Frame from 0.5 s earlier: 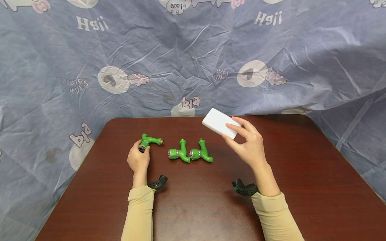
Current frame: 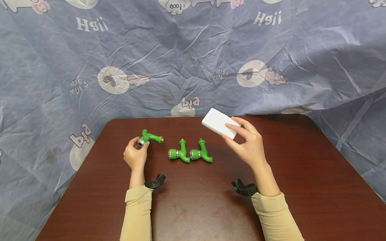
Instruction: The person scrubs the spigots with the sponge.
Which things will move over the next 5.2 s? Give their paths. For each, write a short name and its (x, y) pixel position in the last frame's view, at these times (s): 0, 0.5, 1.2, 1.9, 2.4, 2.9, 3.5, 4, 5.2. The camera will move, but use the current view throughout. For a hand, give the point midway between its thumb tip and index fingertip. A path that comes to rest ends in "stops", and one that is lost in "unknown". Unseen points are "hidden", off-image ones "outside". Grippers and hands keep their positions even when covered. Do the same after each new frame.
green spigot: (148, 137) (164, 125) (198, 137) (205, 138) (199, 141) (207, 125) (203, 137) (204, 137) (191, 130)
white rectangular sponge: (221, 124) (218, 124) (207, 130) (222, 124) (208, 131) (202, 135) (214, 125) (221, 123) (217, 129)
left hand: (147, 139) (161, 129) (195, 136) (200, 139) (198, 138) (198, 138) (198, 138) (198, 138) (186, 132)
right hand: (229, 131) (228, 131) (217, 138) (228, 131) (218, 138) (213, 141) (224, 132) (228, 130) (227, 135)

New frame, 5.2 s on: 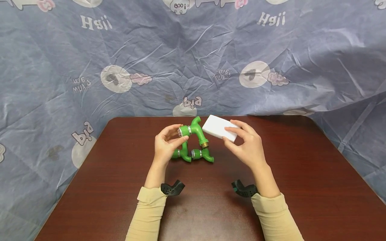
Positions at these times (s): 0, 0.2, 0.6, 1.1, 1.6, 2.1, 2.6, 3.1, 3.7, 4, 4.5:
left hand: (189, 132) (188, 131) (188, 133) (193, 137) (192, 136) (189, 134) (192, 135) (196, 136) (192, 132) (190, 132) (194, 134)

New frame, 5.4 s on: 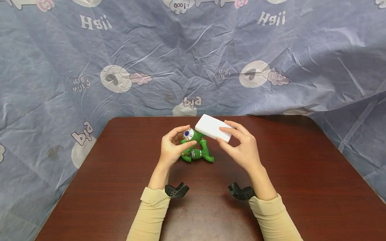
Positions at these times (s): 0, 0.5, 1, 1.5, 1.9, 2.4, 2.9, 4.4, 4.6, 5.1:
green spigot: (194, 135) (190, 134) (191, 136) (192, 138) (192, 139) (193, 138) (192, 144) (189, 138) (187, 136) (186, 136)
white rectangular sponge: (213, 129) (212, 129) (206, 134) (204, 134) (205, 132) (215, 126) (215, 126) (212, 129) (207, 131) (207, 131)
right hand: (224, 135) (223, 136) (217, 141) (217, 140) (217, 139) (225, 133) (225, 133) (221, 137) stops

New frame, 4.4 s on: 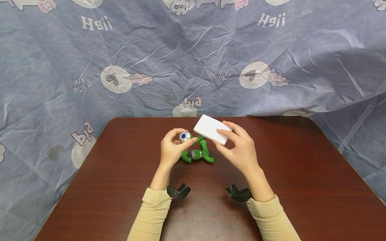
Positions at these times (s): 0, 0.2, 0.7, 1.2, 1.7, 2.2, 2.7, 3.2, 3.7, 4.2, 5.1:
green spigot: (189, 139) (187, 137) (186, 137) (190, 137) (195, 140) (201, 140) (203, 146) (203, 146) (205, 139) (203, 139) (201, 135)
white rectangular sponge: (212, 130) (207, 132) (207, 131) (209, 132) (210, 131) (211, 129) (206, 135) (206, 134) (220, 124) (216, 127) (223, 123)
right hand: (221, 137) (217, 140) (218, 138) (219, 139) (219, 138) (220, 137) (218, 142) (218, 141) (228, 132) (226, 135) (233, 132)

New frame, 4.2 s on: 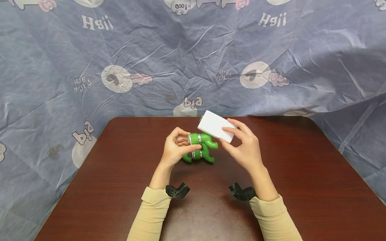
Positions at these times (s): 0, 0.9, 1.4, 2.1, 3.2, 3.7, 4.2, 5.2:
green spigot: (204, 139) (201, 135) (197, 135) (202, 139) (197, 143) (197, 144) (194, 141) (194, 134)
white rectangular sponge: (217, 127) (224, 123) (217, 132) (216, 129) (209, 133) (209, 133) (212, 134) (223, 127)
left hand: (198, 143) (195, 141) (195, 141) (198, 141) (202, 140) (202, 141) (196, 135) (188, 136)
right hand: (226, 135) (233, 131) (228, 138) (226, 136) (220, 140) (220, 140) (224, 141) (234, 133)

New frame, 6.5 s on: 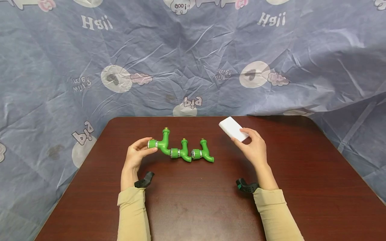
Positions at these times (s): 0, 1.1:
green spigot: (163, 144) (164, 152)
white rectangular sponge: (233, 130) (233, 141)
right hand: (241, 135) (240, 145)

